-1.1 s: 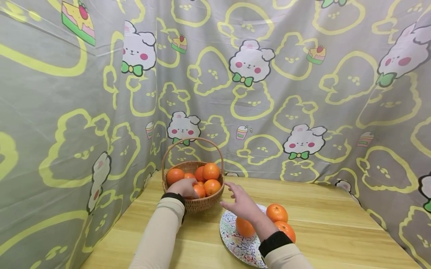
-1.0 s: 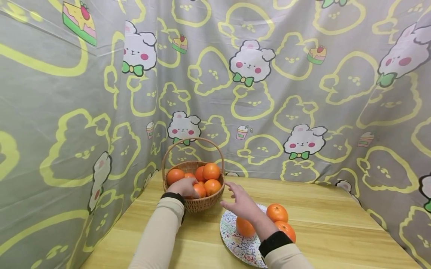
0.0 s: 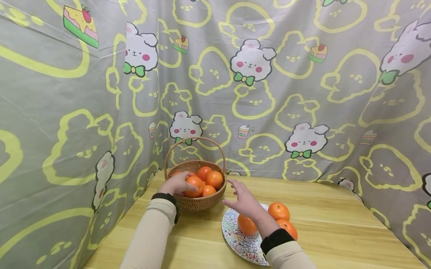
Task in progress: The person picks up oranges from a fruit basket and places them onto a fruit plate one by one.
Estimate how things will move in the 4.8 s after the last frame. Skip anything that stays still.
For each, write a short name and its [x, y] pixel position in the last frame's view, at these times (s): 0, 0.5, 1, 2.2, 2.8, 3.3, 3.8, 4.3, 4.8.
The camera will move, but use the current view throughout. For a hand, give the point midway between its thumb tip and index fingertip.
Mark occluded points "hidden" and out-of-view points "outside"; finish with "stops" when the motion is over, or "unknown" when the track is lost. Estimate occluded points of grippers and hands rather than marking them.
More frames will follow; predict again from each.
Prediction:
orange: [193, 186] [197, 182] [214, 184] [235, 193] [241, 199] [246, 204] [248, 216] [248, 223] [247, 229]
left hand: [200, 184] [203, 179] [220, 180] [239, 189] [246, 196] [251, 202] [251, 214] [250, 222] [250, 228]
right hand: [229, 191] [227, 187] [227, 185] [239, 193] [244, 198] [250, 204] [250, 215] [250, 223] [250, 229]

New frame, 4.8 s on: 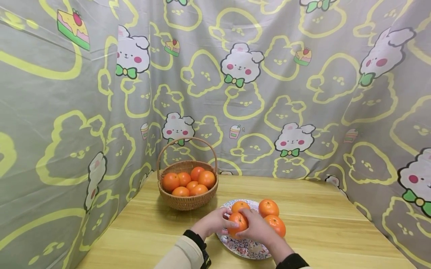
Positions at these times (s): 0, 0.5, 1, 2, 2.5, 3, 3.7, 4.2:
left hand: [241, 223] [242, 224] [242, 224] [237, 215] [230, 202] [226, 192] [220, 184] [216, 181]
right hand: [241, 225] [242, 226] [242, 224] [242, 215] [238, 199] [233, 192] [228, 185] [224, 182]

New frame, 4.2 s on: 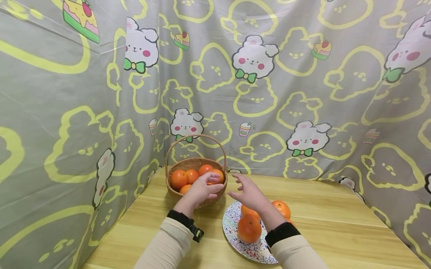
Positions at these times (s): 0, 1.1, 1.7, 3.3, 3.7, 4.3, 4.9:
orange: [187, 191] [187, 191] [187, 191] hidden [191, 189] [190, 184] [196, 180]
left hand: [226, 182] [211, 175] [202, 177] [198, 187] [200, 187] [199, 183] [204, 177]
right hand: [234, 183] [224, 178] [216, 177] [218, 183] stops

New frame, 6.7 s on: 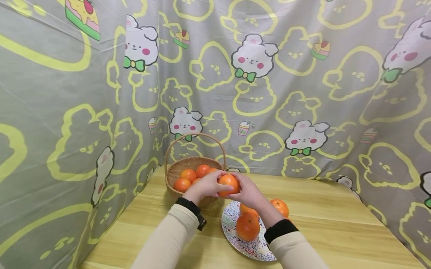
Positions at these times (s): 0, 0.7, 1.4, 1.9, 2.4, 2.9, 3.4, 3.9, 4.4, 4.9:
orange: [248, 227] [248, 227] [248, 227] [241, 220] [233, 213] stops
orange: [228, 185] [245, 199] [255, 215] [255, 222] [254, 226] [253, 224] stops
left hand: [236, 183] [252, 201] [263, 216] [261, 224] [259, 229] [258, 227] [257, 222] [255, 222] [255, 221] [250, 207]
right hand: [232, 186] [251, 201] [261, 219] [260, 225] [257, 229] [255, 228] [254, 223] [258, 221] [258, 219] [256, 205]

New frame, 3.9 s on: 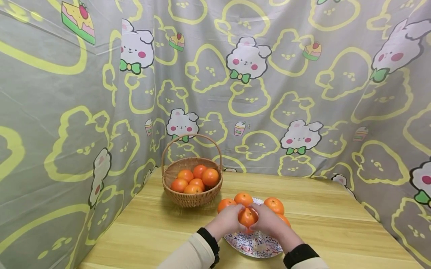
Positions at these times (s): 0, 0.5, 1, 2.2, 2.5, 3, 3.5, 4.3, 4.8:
left hand: [251, 220] [250, 219] [245, 205] [212, 173] [208, 171] [202, 172] [202, 179] [203, 189] [204, 184]
right hand: [253, 219] [253, 217] [251, 203] [234, 175] [230, 173] [223, 171] [218, 172] [217, 174] [219, 175]

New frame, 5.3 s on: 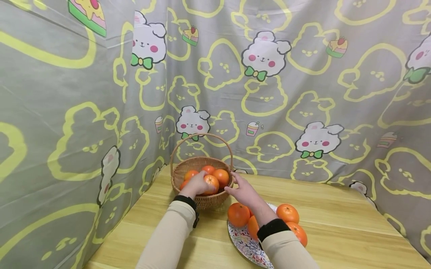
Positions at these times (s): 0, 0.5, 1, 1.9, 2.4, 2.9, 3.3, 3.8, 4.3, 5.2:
orange: [210, 185] [211, 181] [218, 181] [230, 186] [240, 190] [249, 204] [247, 216] [246, 226] [249, 232] [252, 231]
left hand: [216, 180] [219, 177] [225, 177] [238, 183] [246, 188] [255, 202] [254, 214] [253, 225] [255, 232] [257, 230]
right hand: [232, 180] [231, 182] [231, 183] [236, 185] [246, 189] [255, 204] [253, 216] [252, 227] [254, 232] [257, 230]

